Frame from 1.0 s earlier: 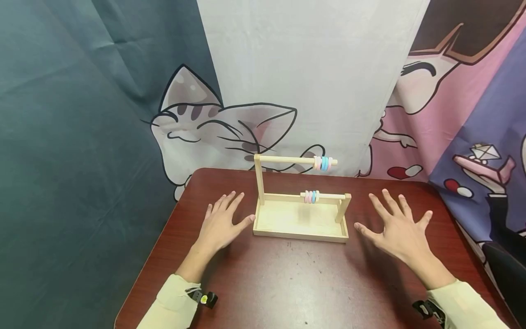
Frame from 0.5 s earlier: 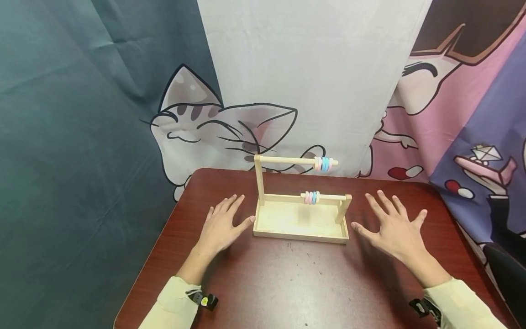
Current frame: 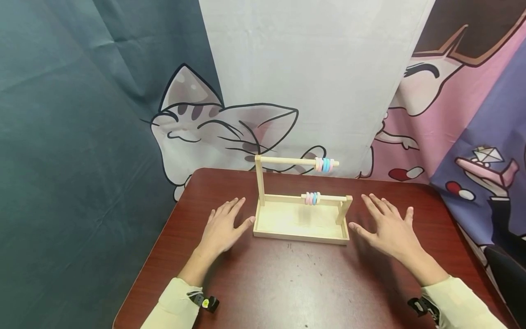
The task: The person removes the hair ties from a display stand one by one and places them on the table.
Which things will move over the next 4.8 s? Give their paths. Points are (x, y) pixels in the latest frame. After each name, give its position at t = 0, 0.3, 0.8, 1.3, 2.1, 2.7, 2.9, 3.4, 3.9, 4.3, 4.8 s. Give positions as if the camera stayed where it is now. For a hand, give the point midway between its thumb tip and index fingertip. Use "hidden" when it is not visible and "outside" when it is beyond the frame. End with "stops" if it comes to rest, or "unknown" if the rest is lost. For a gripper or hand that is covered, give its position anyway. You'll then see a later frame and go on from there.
left hand: (248, 209) (250, 211) (252, 214) (252, 216) (255, 216) (257, 216) (259, 215) (266, 213) (271, 210) (276, 209) (283, 206)
right hand: (358, 210) (358, 209) (351, 205) (346, 201) stops

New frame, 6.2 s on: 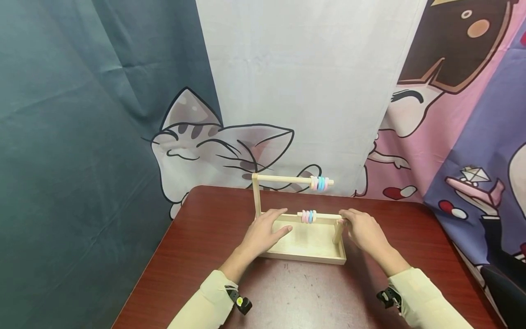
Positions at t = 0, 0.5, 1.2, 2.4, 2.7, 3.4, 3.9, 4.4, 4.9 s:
left hand: (289, 219) (291, 218) (295, 217) (302, 216) (304, 216) (304, 217) (303, 217) (300, 216) (295, 218)

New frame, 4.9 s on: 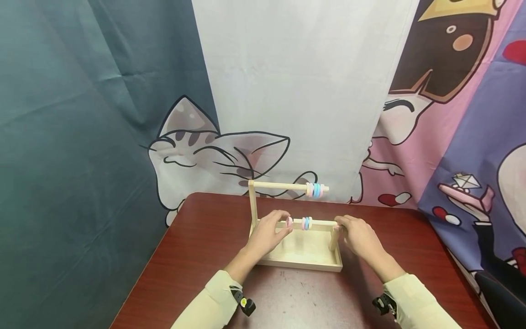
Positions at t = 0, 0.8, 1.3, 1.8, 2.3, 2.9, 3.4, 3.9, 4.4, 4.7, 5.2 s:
pink hair tie: (289, 223) (278, 230) (275, 234) (272, 242) (272, 250) (272, 267) (273, 280) stops
left hand: (291, 224) (280, 231) (276, 237) (273, 244) (274, 254) (273, 272) (275, 286) stops

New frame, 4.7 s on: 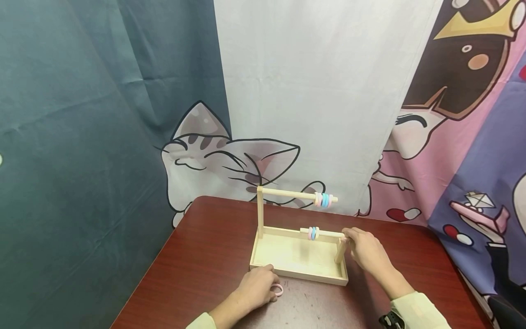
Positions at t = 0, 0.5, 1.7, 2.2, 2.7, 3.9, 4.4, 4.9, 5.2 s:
left hand: (277, 296) (277, 296) (281, 286) (284, 274) (285, 261) (291, 244) (295, 239) (299, 233) (302, 233)

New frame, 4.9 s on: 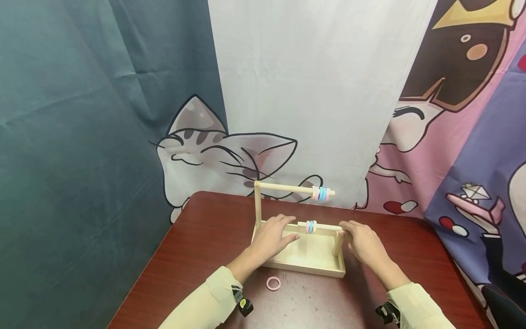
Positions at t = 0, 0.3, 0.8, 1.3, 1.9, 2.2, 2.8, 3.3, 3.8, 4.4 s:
pink hair tie: (308, 227) (308, 227) (308, 227) (308, 227) (306, 228) (304, 227) (296, 226) (290, 228) (287, 233) (287, 246)
left hand: (297, 228) (299, 227) (306, 227) (309, 228) (307, 228) (304, 228) (296, 228) (290, 231) (287, 237) (288, 249)

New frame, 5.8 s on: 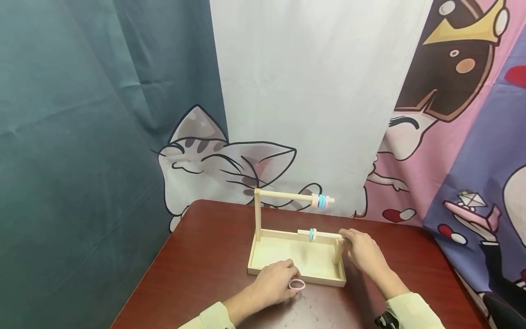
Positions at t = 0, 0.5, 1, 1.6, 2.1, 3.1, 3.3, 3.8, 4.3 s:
pink hair tie: (297, 284) (298, 294) (295, 297) stops
left hand: (298, 290) (301, 298) (298, 295) (295, 299) (295, 300) (296, 272) (295, 267) (292, 258) (290, 249)

